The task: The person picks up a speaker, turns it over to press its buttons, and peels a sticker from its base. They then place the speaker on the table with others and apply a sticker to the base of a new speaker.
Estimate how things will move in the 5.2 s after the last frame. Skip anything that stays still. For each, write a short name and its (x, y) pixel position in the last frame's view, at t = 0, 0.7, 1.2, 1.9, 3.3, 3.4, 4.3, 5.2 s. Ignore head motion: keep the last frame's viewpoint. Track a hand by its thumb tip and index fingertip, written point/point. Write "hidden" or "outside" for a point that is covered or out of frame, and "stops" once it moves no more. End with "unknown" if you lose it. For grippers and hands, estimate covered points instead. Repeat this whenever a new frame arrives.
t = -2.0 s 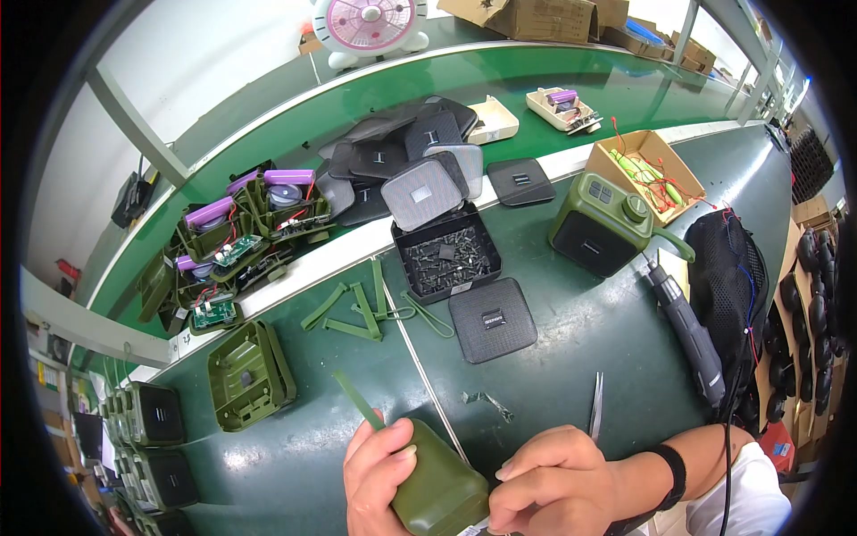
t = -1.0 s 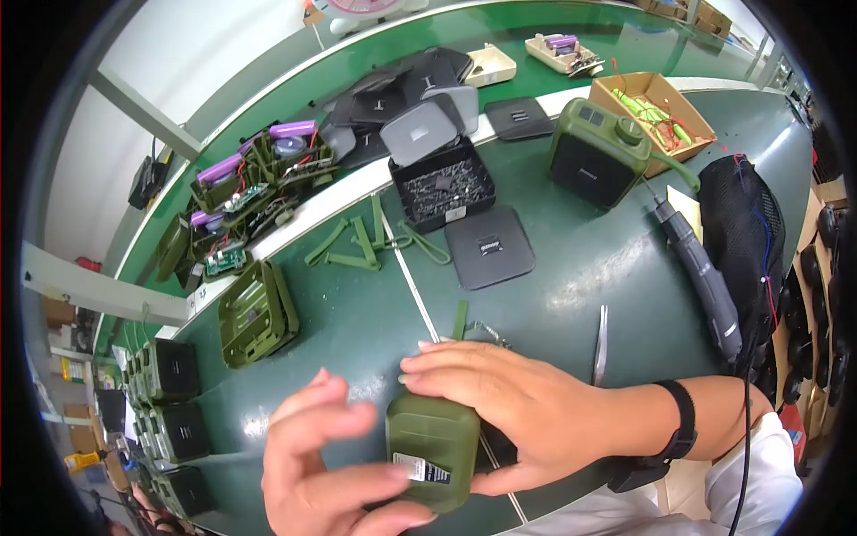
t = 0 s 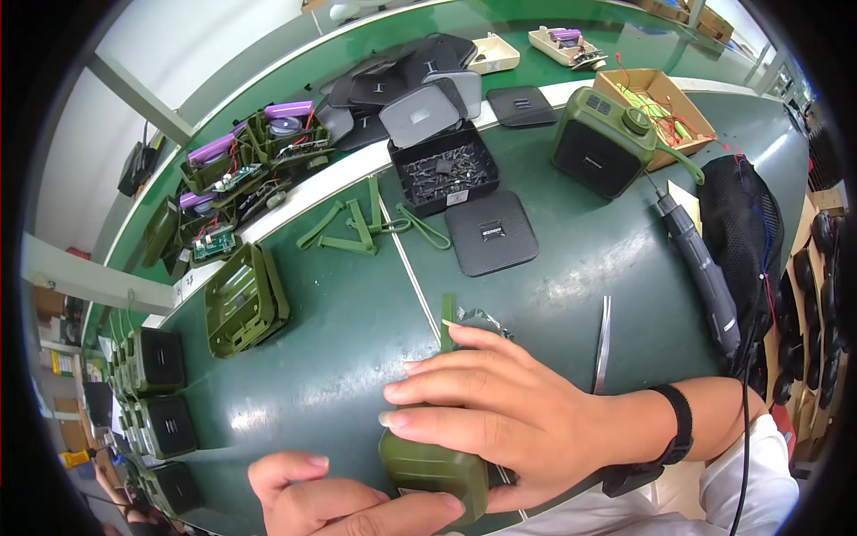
left hand: (448, 509)/(446, 519) (444, 534)/outside (461, 510)/(441, 519) (454, 526)/outside (466, 519)/(453, 515) (467, 518)/(453, 518) (475, 516)/(457, 535) (478, 523)/outside
right hand: (449, 502)/(396, 416) (455, 505)/(399, 414) (454, 500)/(396, 413) (458, 494)/(394, 427) (455, 494)/(390, 427) (456, 495)/(389, 430) (464, 487)/(400, 426) (469, 481)/(398, 430)

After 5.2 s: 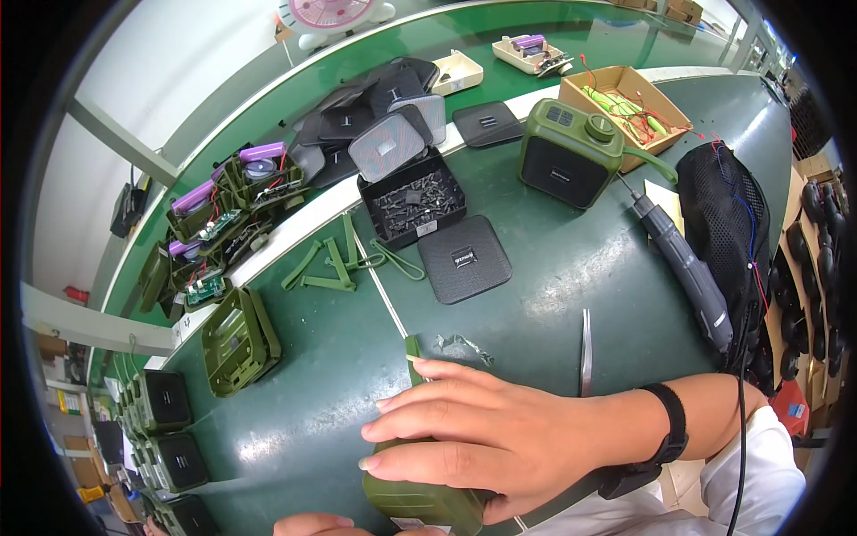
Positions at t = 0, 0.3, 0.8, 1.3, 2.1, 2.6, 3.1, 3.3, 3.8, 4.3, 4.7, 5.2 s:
green speaker with strap: (424, 486) (424, 487) (423, 485) (424, 481) (443, 466) (442, 465) (442, 469) (443, 469) (443, 473) (446, 469) (447, 468) (458, 469)
left hand: outside outside outside outside (303, 400)/(264, 380) (296, 395)/(267, 375) (299, 398)/(265, 373) (290, 396)/(260, 372) (260, 382)/(240, 364) (289, 386)/(260, 362) (294, 397)/(255, 371) (431, 488)/(399, 499)
right hand: (456, 500)/(374, 461) (452, 501)/(374, 459) (457, 499)/(377, 457) (462, 500)/(376, 448) (476, 487)/(399, 417) (467, 491)/(398, 413) (467, 495)/(397, 418) (464, 495)/(399, 421) (465, 497)/(400, 425) (465, 497)/(402, 418) (464, 498)/(405, 415) (460, 496)/(427, 435)

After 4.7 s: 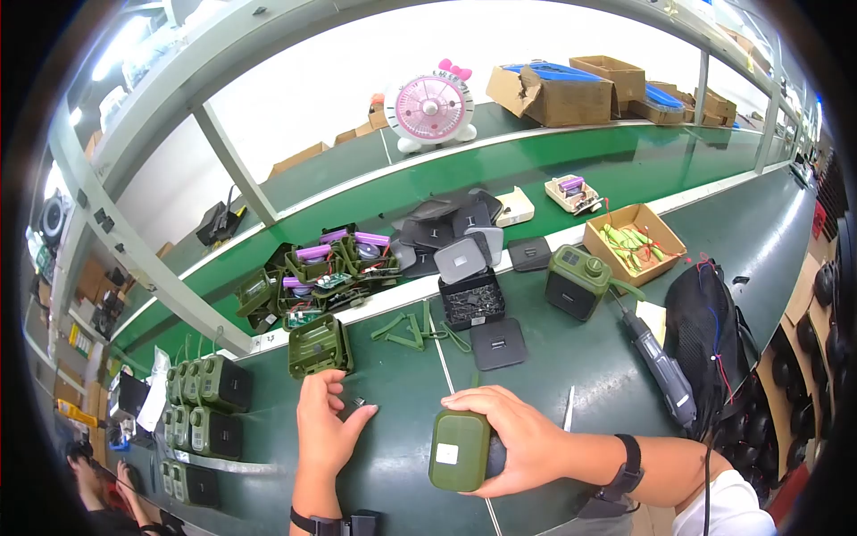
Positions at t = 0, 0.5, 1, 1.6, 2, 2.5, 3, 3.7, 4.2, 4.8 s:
left hand: (363, 406)/(343, 380) (450, 462)/(431, 458) (451, 460)/(439, 451) stops
right hand: (467, 483)/(451, 403) (464, 482)/(460, 414) (461, 472)/(454, 414) (459, 476)/(461, 427) (457, 478)/(461, 425) (460, 465)/(463, 415) (456, 468)/(459, 413) (455, 468)/(461, 412) (462, 469)/(455, 414) unknown

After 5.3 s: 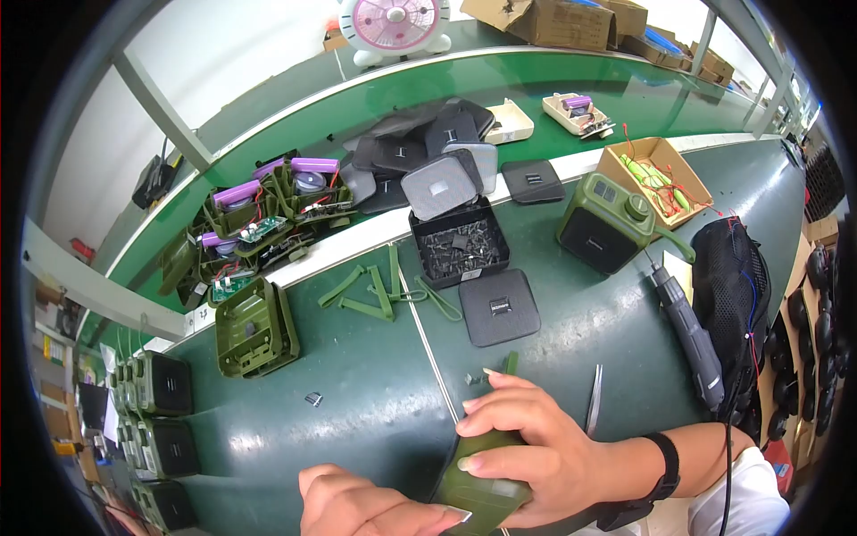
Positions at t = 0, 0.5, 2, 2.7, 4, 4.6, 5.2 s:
green speaker with strap: (482, 482) (479, 483) (458, 494) (455, 486) stops
left hand: (451, 508)/(430, 510) (449, 500)/(426, 506) (471, 518)/(452, 432) (457, 496)/(462, 450) (448, 507)/(451, 456) stops
right hand: (465, 513)/(468, 464) (458, 509)/(465, 469) (490, 532)/(482, 461) (488, 500)/(484, 493) (484, 514)/(502, 508) (483, 509)/(488, 503) (478, 509)/(489, 489)

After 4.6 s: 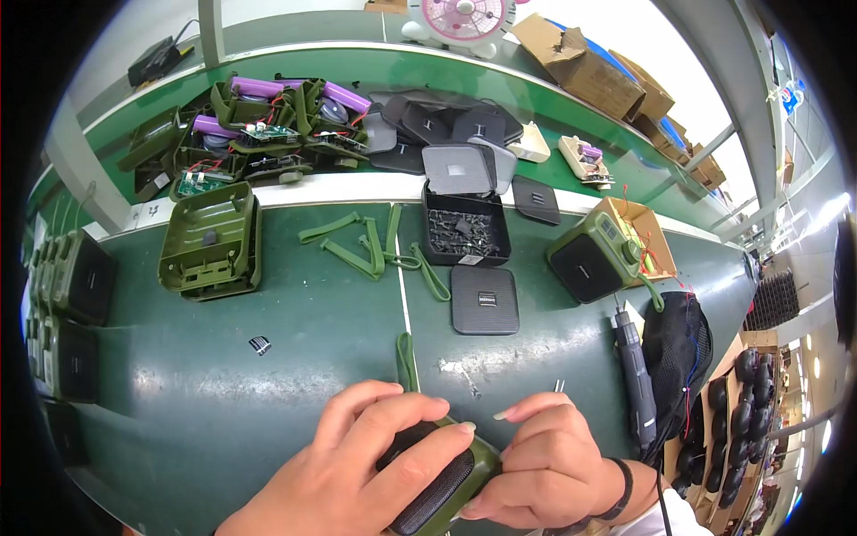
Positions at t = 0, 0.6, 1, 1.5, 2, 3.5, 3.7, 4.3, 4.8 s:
small white sticker: hidden hidden hidden hidden hidden (455, 503) (458, 504) (468, 515) (472, 515)
left hand: (423, 493)/(465, 432) (419, 498)/(469, 433) (412, 497)/(459, 429) (410, 496)/(455, 427) (410, 494)/(455, 423) (417, 496)/(452, 419) (420, 495)/(453, 422) (434, 511)/(471, 430) (438, 521)/(474, 429)
right hand: (455, 504)/(473, 496) (457, 503)/(484, 478) (470, 502)/(493, 497) (458, 501)/(532, 512) (462, 483)/(493, 503) (473, 492)/(520, 499) (462, 489)/(509, 503) (477, 487)/(517, 511) (488, 482)/(521, 510)

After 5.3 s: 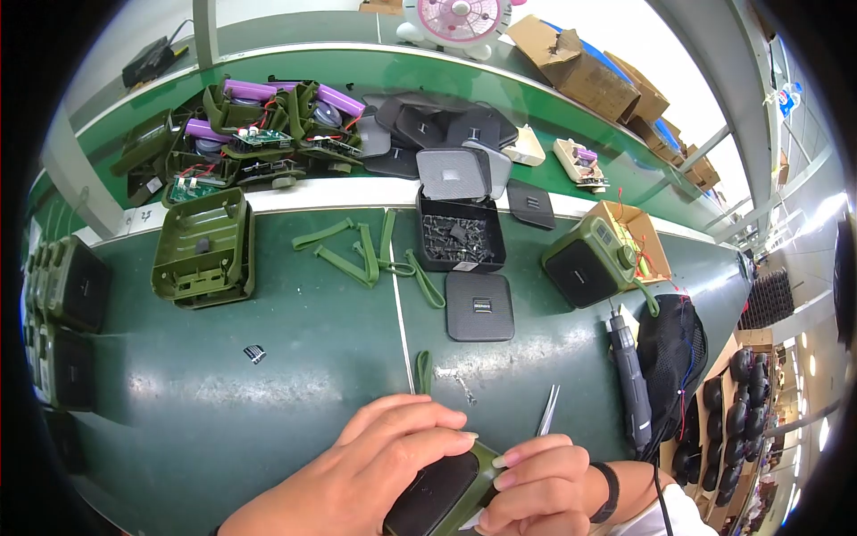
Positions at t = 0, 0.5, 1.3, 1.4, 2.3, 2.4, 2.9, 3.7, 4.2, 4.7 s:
right hand: (484, 498)/(518, 519) (477, 505)/(519, 524) (466, 515)/(510, 524) (451, 514)/(490, 517) (478, 510)/(528, 528) (482, 512)/(533, 529) (501, 518)/(562, 533) (498, 526)/outside stops

